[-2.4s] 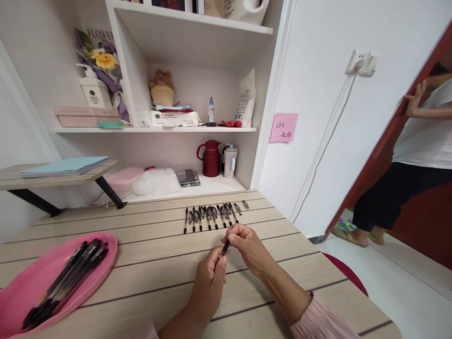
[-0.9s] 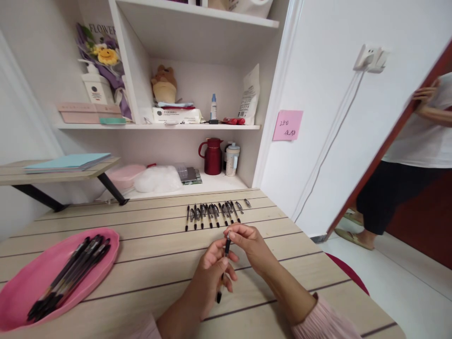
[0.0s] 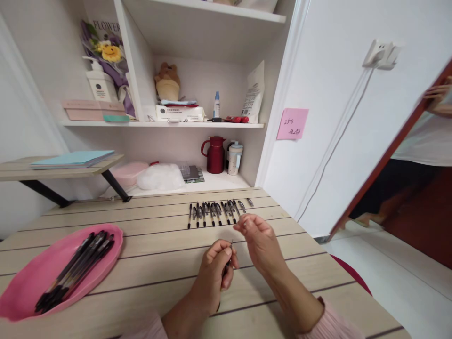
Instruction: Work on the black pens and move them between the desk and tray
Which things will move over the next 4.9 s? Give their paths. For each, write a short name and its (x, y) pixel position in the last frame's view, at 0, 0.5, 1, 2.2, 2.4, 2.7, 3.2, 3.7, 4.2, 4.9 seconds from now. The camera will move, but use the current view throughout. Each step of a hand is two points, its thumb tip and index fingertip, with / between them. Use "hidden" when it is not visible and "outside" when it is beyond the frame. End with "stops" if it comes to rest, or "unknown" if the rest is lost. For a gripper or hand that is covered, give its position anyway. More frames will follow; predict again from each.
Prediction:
black pen: (225, 270) (222, 262) (223, 265) (221, 269) (221, 269) (221, 270) (221, 273) (224, 264) (224, 259) (224, 258)
small silver pen tip: (235, 226) (235, 229) (228, 241) (227, 244) (227, 245) (227, 245) (228, 245) (229, 246) (228, 245) hidden
left hand: (231, 247)/(232, 254) (223, 242)/(231, 244) (226, 246)/(230, 254) (224, 251)/(226, 260) (225, 253)/(227, 261) (225, 254)/(226, 262) (227, 259)/(230, 267) (229, 259)/(233, 276) stops
right hand: (246, 225)/(244, 226) (239, 229)/(234, 226) (230, 241)/(226, 240) (227, 250)/(231, 249) (228, 252)/(234, 251) (227, 255)/(234, 253) (228, 255)/(230, 254) (229, 254)/(229, 248) (229, 248)/(227, 246) (228, 249)/(229, 247)

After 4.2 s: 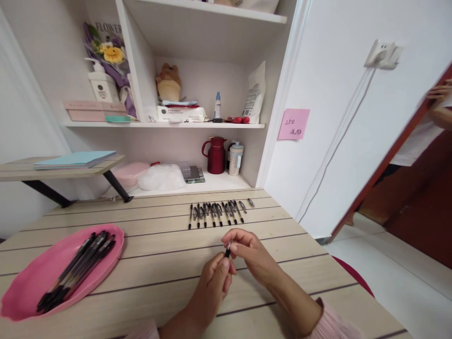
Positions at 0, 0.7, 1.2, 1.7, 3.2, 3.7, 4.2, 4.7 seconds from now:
black pen: (225, 260) (225, 259) (223, 260) (219, 246) (218, 248) (205, 239) (79, 258) hidden
clear pen cap with black clip: (251, 202) (251, 202) (251, 202) (248, 200) (220, 236) (209, 228) (84, 244) hidden
small silver pen tip: (229, 246) hidden hidden (223, 230) hidden hidden hidden hidden
left hand: (230, 259)/(233, 275) (229, 258)/(232, 274) (229, 256)/(231, 266) (220, 250)/(228, 256) (221, 250)/(224, 256) (207, 243)/(207, 244) (82, 252)/(83, 255) (193, 254)/(196, 249)
right hand: (230, 249)/(228, 247) (229, 249)/(230, 248) (226, 246)/(226, 245) (249, 200)/(250, 201) (216, 235)/(221, 235) (224, 240)/(225, 238) (224, 278)/(233, 285) (250, 230)/(250, 234)

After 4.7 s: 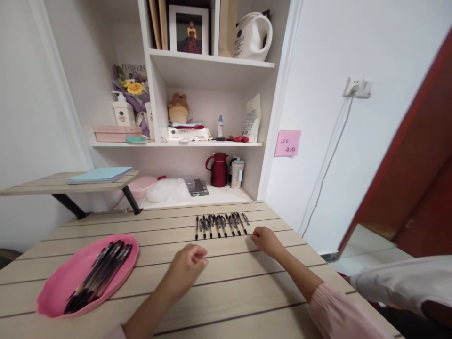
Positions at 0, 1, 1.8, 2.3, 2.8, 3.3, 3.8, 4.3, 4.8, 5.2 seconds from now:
black pen: (242, 223) (232, 230) (213, 254) (220, 256) stops
left hand: (205, 259)/(206, 255) (219, 256)/(220, 253) (212, 249)/(216, 251) (221, 259)/(224, 258) (221, 259)/(224, 259) (221, 259)/(224, 259) (222, 260)/(225, 258) stops
right hand: (254, 240)/(254, 244) (235, 242)/(234, 247) (251, 226)/(251, 227) (233, 232)/(232, 234) (231, 236)/(231, 237) (229, 240)/(229, 239) (229, 241)/(229, 241) (229, 243)/(232, 245) (230, 240)/(230, 242) (231, 240)/(228, 242)

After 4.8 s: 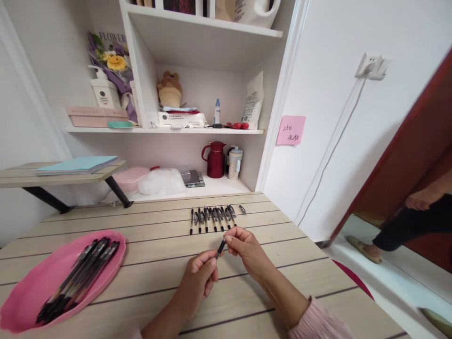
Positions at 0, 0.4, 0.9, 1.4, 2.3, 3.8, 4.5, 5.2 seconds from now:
clear pen cap with black clip: (242, 209) (242, 209) (242, 209) (242, 209) (242, 209) (242, 209) (227, 232) (219, 245)
left hand: (218, 259)/(222, 255) (217, 259)/(224, 256) (217, 259)/(224, 256) (219, 261)/(224, 257) (218, 260)/(222, 255) (211, 253)/(217, 251) (215, 259)/(221, 256) (216, 260)/(220, 264)
right hand: (226, 238)/(226, 239) (226, 238)/(224, 240) (228, 240)/(224, 237) (228, 242)/(223, 237) (225, 244)/(225, 242) (240, 212)/(243, 213) (227, 230)/(227, 228) (216, 244)/(217, 245)

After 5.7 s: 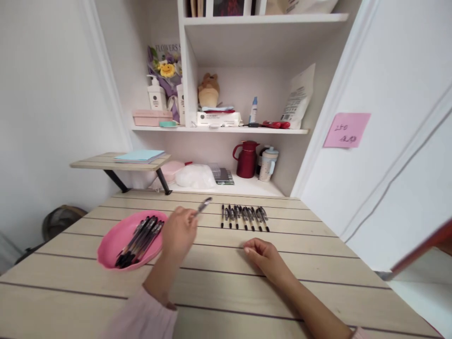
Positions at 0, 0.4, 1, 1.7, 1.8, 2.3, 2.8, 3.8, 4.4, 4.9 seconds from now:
black pen: (196, 213) (142, 230) hidden hidden hidden hidden hidden hidden hidden hidden
black pen: (263, 219) (263, 219) (263, 219) (263, 217) (264, 216) (242, 234) (242, 230) (256, 239) stops
clear pen cap with black clip: (205, 203) (148, 222) hidden hidden hidden hidden hidden hidden hidden hidden
left hand: (193, 221)/(196, 217) (140, 232)/(143, 233) (231, 260)/(233, 264) (236, 260)/(239, 263) (236, 260)/(239, 263) (246, 231)/(246, 234) (243, 232)/(247, 243) (258, 243)/(257, 253) stops
right hand: (246, 249)/(247, 252) (244, 252)/(248, 259) (252, 245)/(253, 251) (267, 225)/(268, 226) (268, 225)/(268, 227) (251, 243)/(253, 250) (269, 217)/(269, 218) (268, 219)/(266, 220) (263, 222)/(264, 227) (263, 223)/(264, 229)

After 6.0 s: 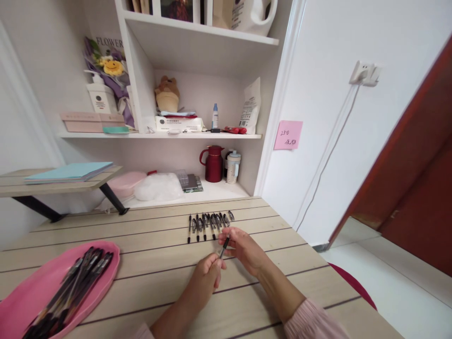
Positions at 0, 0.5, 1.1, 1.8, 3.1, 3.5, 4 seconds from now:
clear pen cap with black clip: (232, 215) (232, 215) (232, 215) (230, 216) (227, 240) stops
left hand: (223, 260)/(224, 269) (222, 260)/(224, 269) (222, 260)/(223, 269) (217, 255)/(220, 265) (223, 260)/(223, 270) (222, 263)/(223, 272) (222, 259)/(223, 254)
right hand: (229, 232)/(226, 236) (229, 236)/(229, 239) (229, 236)/(227, 238) (231, 217)/(231, 214) (222, 240)/(223, 239) (220, 241)/(223, 243) (229, 238)/(223, 235)

